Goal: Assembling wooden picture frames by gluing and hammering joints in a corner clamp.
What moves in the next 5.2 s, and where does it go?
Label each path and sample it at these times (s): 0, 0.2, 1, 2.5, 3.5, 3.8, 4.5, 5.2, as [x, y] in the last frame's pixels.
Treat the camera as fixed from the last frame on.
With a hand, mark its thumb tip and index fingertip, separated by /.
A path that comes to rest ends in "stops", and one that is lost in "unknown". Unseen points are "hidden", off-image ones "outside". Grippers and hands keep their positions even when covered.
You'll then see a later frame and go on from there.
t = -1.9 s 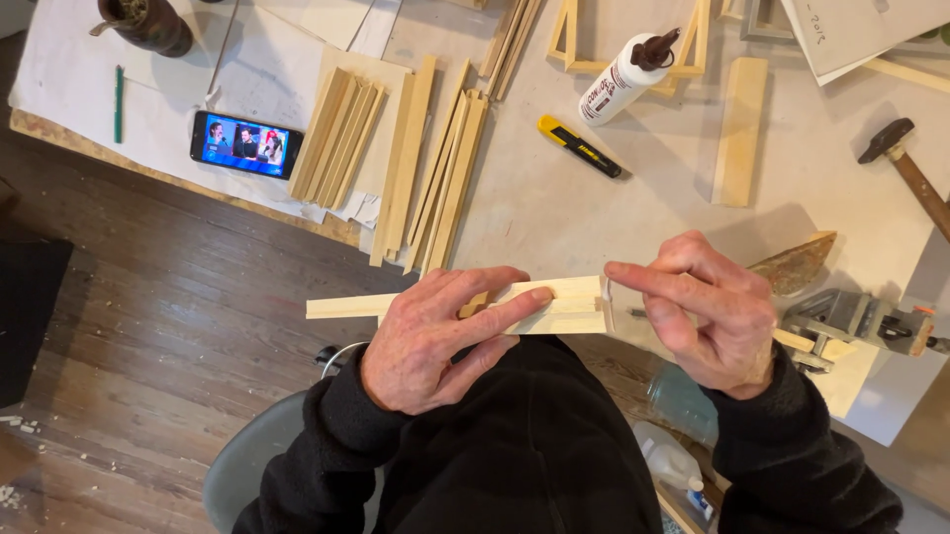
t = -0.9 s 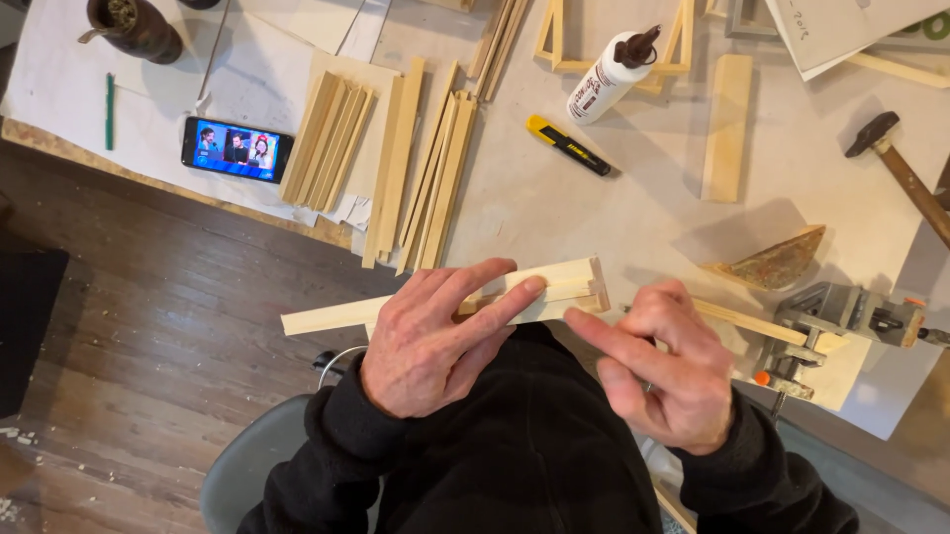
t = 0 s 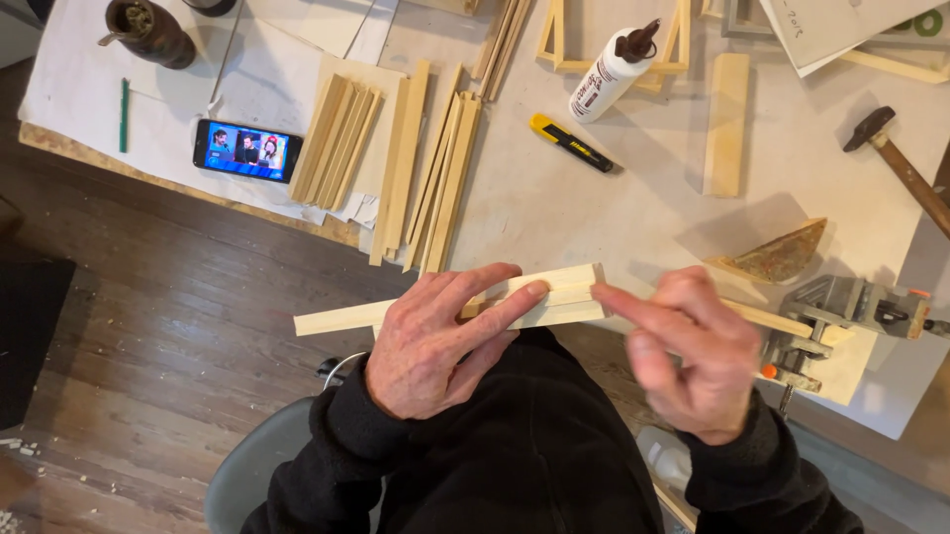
short wooden frame molding: [451, 307] [451, 307] [453, 308] [544, 304] [806, 297] [805, 293] [821, 288] [821, 288]
long wooden frame molding: [757, 316] [757, 316] [757, 316] [757, 316] [870, 230] [860, 213] [844, 213] [857, 207]
paint-stained triangular block: [779, 255] [779, 255] [779, 255] [779, 255] [779, 255] [779, 255] [755, 231] [831, 271]
left hand: [501, 335]/[541, 281] [497, 337]/[536, 282] [497, 338]/[536, 284] [544, 330]/[599, 304] [771, 313]/[785, 292] [781, 319]/[776, 301] [742, 228]/[744, 206] [823, 265]/[828, 243]
right hand: [630, 326]/[612, 287] [645, 331]/[624, 290] [646, 388]/[611, 331] [612, 388]/[613, 356] [861, 209]/[898, 169] [859, 198]/[901, 162] [939, 139]/outside [855, 222]/[867, 210]

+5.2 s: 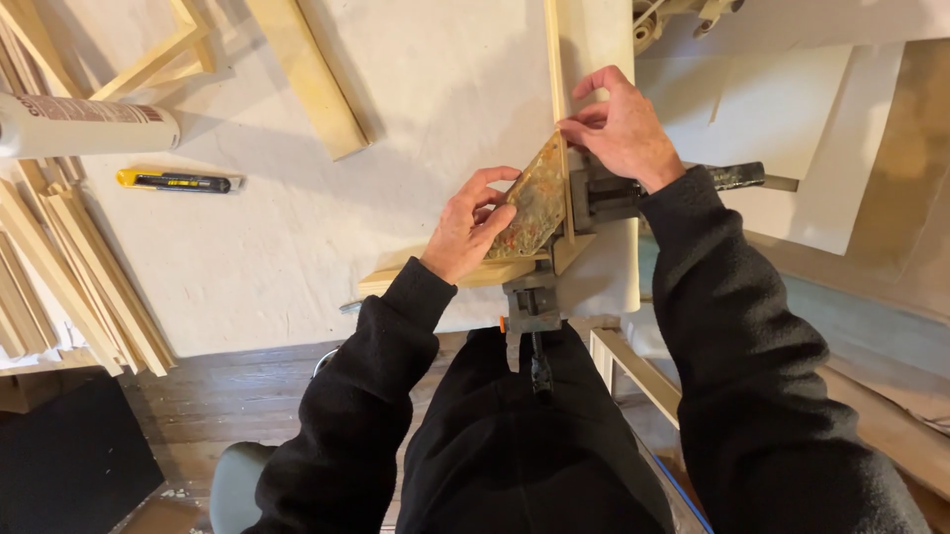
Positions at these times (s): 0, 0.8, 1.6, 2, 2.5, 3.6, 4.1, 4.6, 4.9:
short wooden frame molding: [463, 271] [463, 271] [437, 282] [467, 278] [458, 272] [458, 277] [459, 274] stops
long wooden frame molding: [560, 104] [550, 111] [521, 130] stops
paint-stained triangular block: [534, 208] [533, 206] [513, 223] [509, 225] [509, 209] [503, 206] [504, 200] [507, 199] [511, 197]
black clamp screw handle: [542, 371] [542, 371] [542, 371] [542, 371] [542, 371] [513, 376] stops
left hand: [512, 209]/[516, 178] [512, 213]/[509, 181] [414, 293]/[423, 270] [454, 298]/[480, 278] [470, 290]/[489, 269] [469, 289]/[483, 271] [468, 286]/[483, 266] [478, 285]/[490, 266] [483, 279]/[495, 261]
right hand: [560, 126]/[579, 99] [560, 126]/[573, 76] [514, 247]/[497, 203] [509, 247]/[491, 201] [578, 301]/[579, 290] [534, 381]/[502, 370] [521, 373]/[496, 373] [535, 373]/[507, 363] [547, 366]/[514, 373]

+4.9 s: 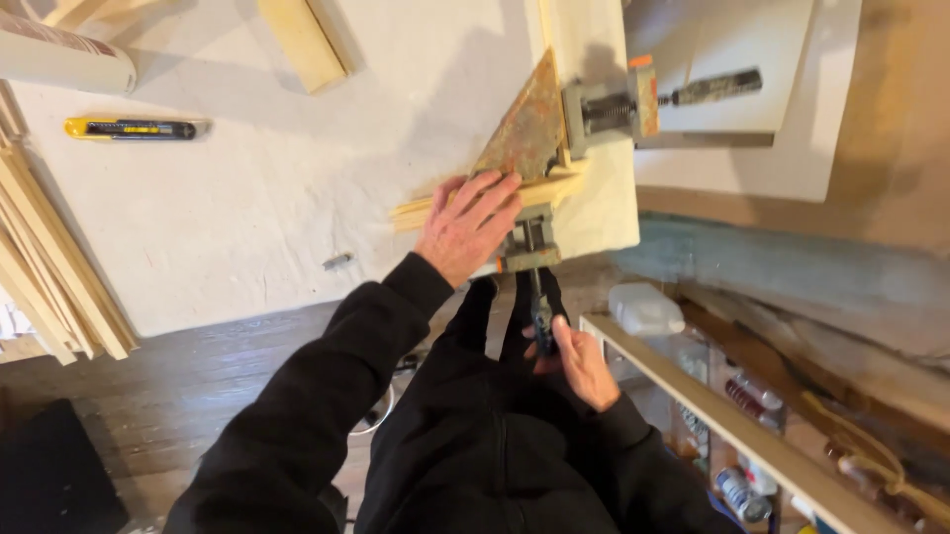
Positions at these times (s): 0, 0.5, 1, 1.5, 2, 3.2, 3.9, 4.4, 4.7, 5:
short wooden frame molding: [487, 203] [493, 214] [493, 203] [487, 204] [490, 200] [486, 200] [484, 205] [545, 189] [561, 173] [564, 171]
long wooden frame molding: [546, 30] [556, 49] [544, 47] stops
paint-stained triangular block: [527, 133] [540, 140] [525, 137] [524, 138] [526, 132] [525, 134] [519, 131] [521, 115] [537, 98] [541, 94]
black clamp screw handle: [542, 323] [542, 321] [542, 321] [542, 321] [542, 321] [542, 321] [542, 321] [542, 321] [549, 317] [580, 347]
black clamp screw handle: [718, 86] [718, 86] [718, 86] [718, 86] [725, 97] [714, 103] [706, 95] [712, 40] stops
left hand: [502, 221]/[516, 197] [558, 228]/[572, 171] [559, 219]/[569, 163] [552, 219]/[565, 169] [552, 216]/[567, 166] [552, 215]/[562, 168] [552, 216]/[556, 171] [535, 200]/[548, 157] [549, 189]/[558, 144] [552, 184]/[567, 140]
right hand: [572, 317]/[536, 331] [554, 29]/[570, 7] [548, 31]/[569, 11] [683, 131]/[693, 81] [711, 113]/[704, 88] [713, 89]/[698, 128] [678, 126]/[708, 123] [588, 269]/[578, 269] [537, 308]/[526, 326] [515, 268]/[593, 227]

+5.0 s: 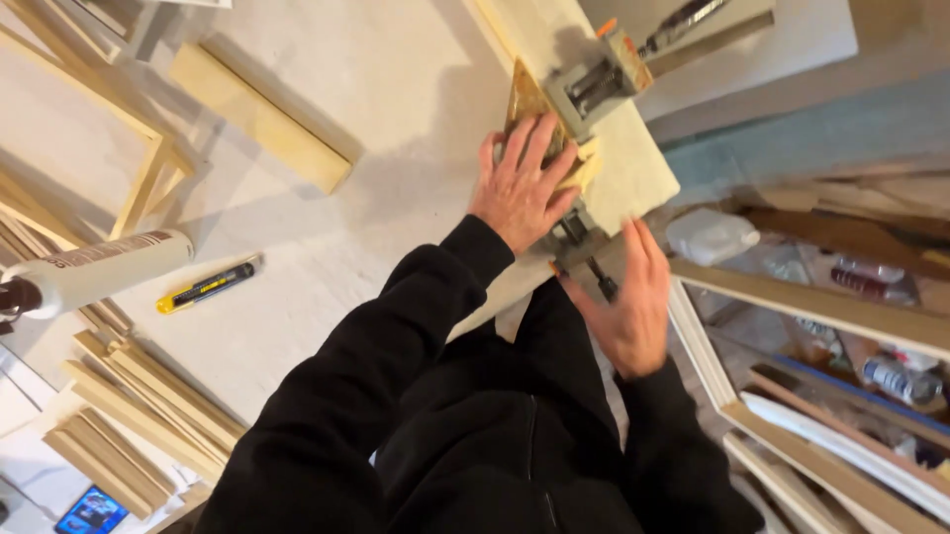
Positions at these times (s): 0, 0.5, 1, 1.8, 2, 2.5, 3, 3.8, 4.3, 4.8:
short wooden frame molding: [579, 175] [527, 234] [515, 248] [523, 252] [523, 252] [523, 255] [523, 258] [547, 251] [548, 250] [557, 249]
paint-stained triangular block: [527, 111] [543, 160] stops
left hand: [572, 192]/[570, 146] [470, 251]/[481, 233] [478, 254]/[487, 234] [482, 263]/[492, 238] [481, 263]/[491, 238] [473, 266]/[484, 240] [473, 269]/[483, 242] [554, 257]/[602, 192] [554, 257]/[598, 192] [553, 256]/[599, 199]
right hand: [569, 282]/[630, 219] [543, 248]/[593, 183] [552, 254]/[581, 196] [561, 265]/[595, 198] [559, 266]/[596, 199] [559, 268]/[597, 205] [561, 268]/[596, 208] [559, 273]/[595, 213] [561, 273]/[597, 212] [564, 274]/[604, 211]

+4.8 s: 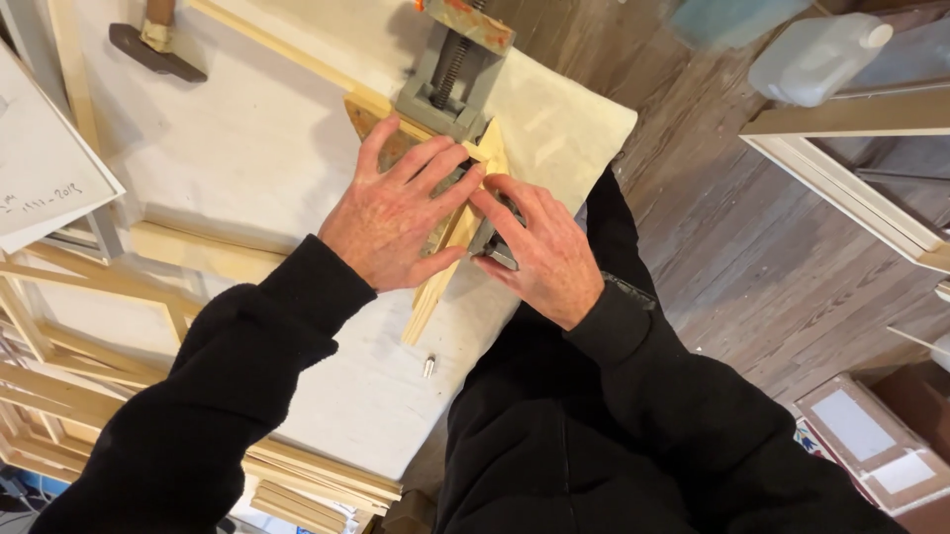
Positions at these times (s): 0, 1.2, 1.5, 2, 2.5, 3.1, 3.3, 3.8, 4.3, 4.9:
short wooden frame molding: [453, 252] [456, 254] [449, 260] [440, 270] [447, 279] [452, 281] stops
black clamp screw handle: [629, 292] [621, 290] hidden hidden hidden [629, 321] stops
left hand: [462, 252]/[474, 167] [472, 250]/[481, 163] [468, 256]/[478, 177] [457, 276]/[453, 200] [417, 316]/[421, 292] [417, 316]/[417, 292] [416, 316]/[414, 293] [420, 316]/[421, 293] [419, 317]/[417, 292] [421, 318]/[394, 281]
right hand: [482, 267]/[473, 189] [614, 307]/[630, 266] [508, 182]/[519, 162] [484, 174]/[494, 173] [480, 194]/[484, 191] [481, 202]/[488, 191] [480, 203]/[486, 193] [483, 202]/[488, 190] [474, 208]/[489, 186] [471, 208]/[485, 199]

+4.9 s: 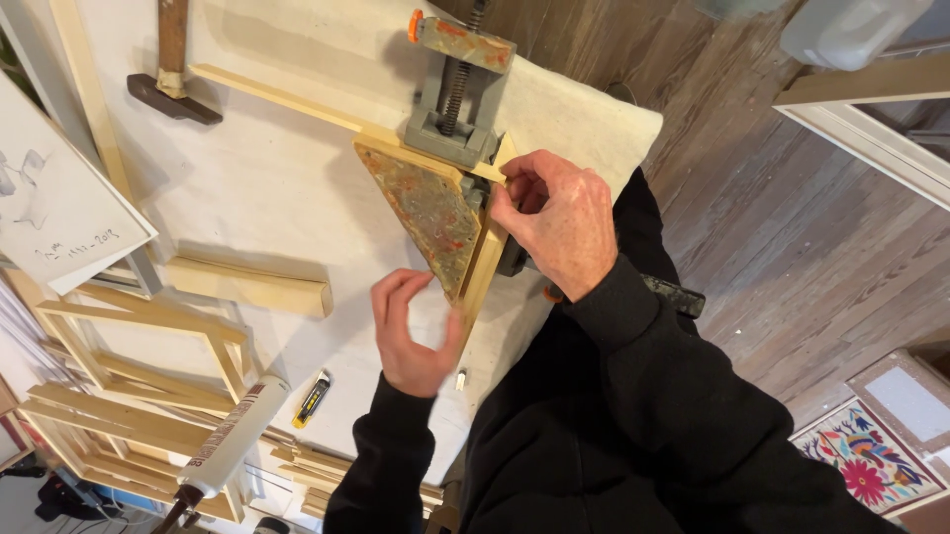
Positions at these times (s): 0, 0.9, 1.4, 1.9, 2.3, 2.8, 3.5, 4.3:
black clamp screw handle: [672, 297] [672, 297] hidden hidden hidden [643, 298] [636, 292] [634, 282]
left hand: [454, 309]/[425, 272] [494, 280]/[494, 261] [497, 270]/[505, 245] [490, 262]/[493, 186] [496, 259]/[498, 182] [491, 259]/[490, 181] [490, 255]/[489, 177] [497, 241]/[503, 158]
right hand: [499, 190]/[512, 179] [503, 191]/[516, 181] [504, 192]/[514, 178] [508, 188]/[517, 175] [531, 180]/[525, 178] [643, 317]/[656, 280] [614, 304]/[621, 267] [614, 289]/[636, 286]

